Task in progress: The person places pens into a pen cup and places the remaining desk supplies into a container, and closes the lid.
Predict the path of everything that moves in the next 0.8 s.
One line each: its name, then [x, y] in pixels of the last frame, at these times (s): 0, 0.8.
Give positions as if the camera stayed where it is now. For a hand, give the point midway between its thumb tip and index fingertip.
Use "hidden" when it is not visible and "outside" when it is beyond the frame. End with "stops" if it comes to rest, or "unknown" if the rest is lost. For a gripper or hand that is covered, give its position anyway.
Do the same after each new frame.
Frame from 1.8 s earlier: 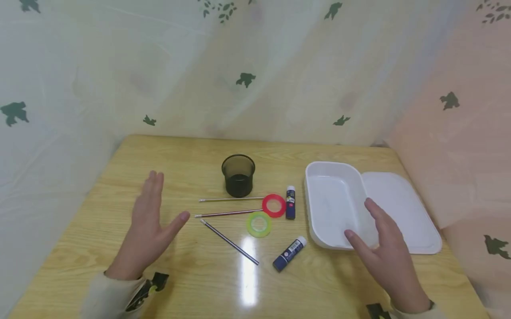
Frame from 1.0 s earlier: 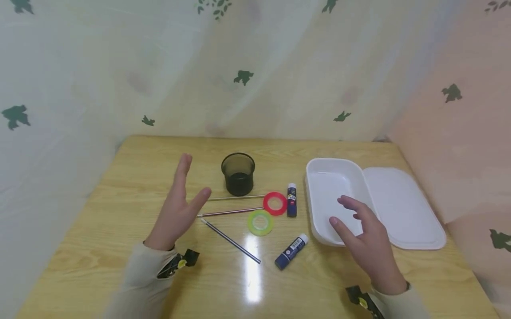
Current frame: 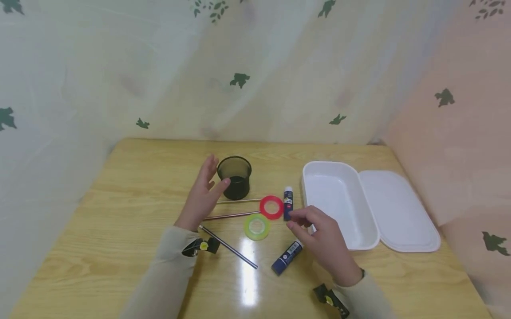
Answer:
right hand: [289, 220] [252, 226]

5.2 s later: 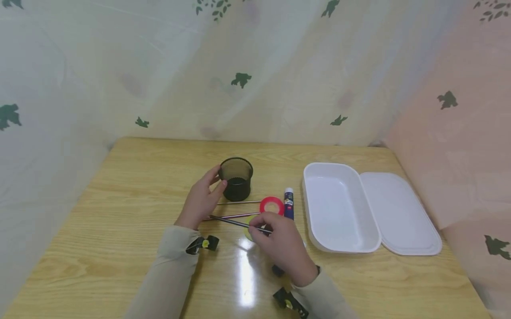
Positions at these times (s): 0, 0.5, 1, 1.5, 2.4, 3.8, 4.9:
dark blue striped pencil: [241, 224] [242, 224] [242, 225] [245, 223] [245, 221] [245, 218] [249, 215]
right hand: [250, 228] [251, 227] [250, 227] [252, 225] [253, 220] [257, 217] [261, 214]

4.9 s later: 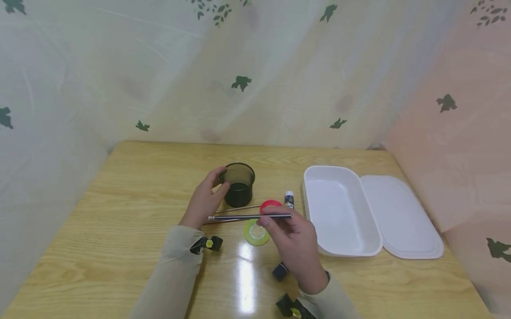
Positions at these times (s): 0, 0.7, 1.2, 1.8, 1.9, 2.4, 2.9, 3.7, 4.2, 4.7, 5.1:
dark blue striped pencil: [250, 216] [253, 213] [256, 209] [260, 205] [261, 203] [264, 193] [265, 190] [264, 187] [261, 186] [257, 185] [252, 186]
right hand: [262, 216] [266, 213] [268, 211] [271, 206] [273, 204] [276, 193] [275, 189] [274, 184] [267, 184] [261, 184] [255, 185]

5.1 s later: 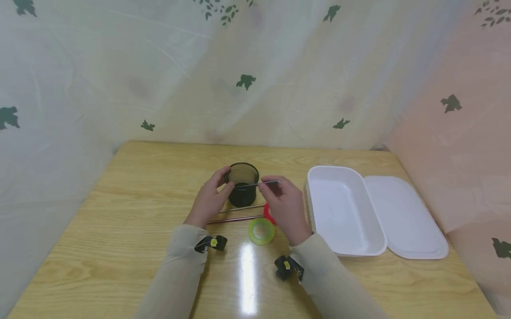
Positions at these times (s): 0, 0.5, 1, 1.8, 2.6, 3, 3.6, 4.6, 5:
right hand: [260, 183] [255, 185] [255, 184] [253, 184] [254, 187] [255, 192] [252, 202] [239, 214] [239, 217]

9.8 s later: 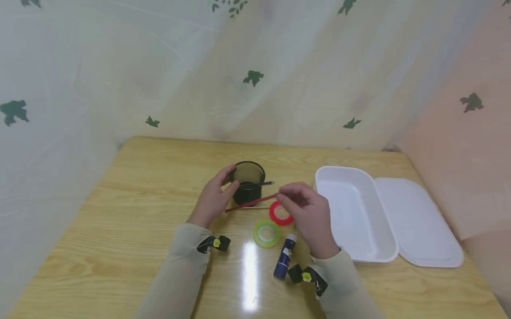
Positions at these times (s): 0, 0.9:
red striped pencil: [253, 202] [263, 198]
right hand: [278, 193] [291, 189]

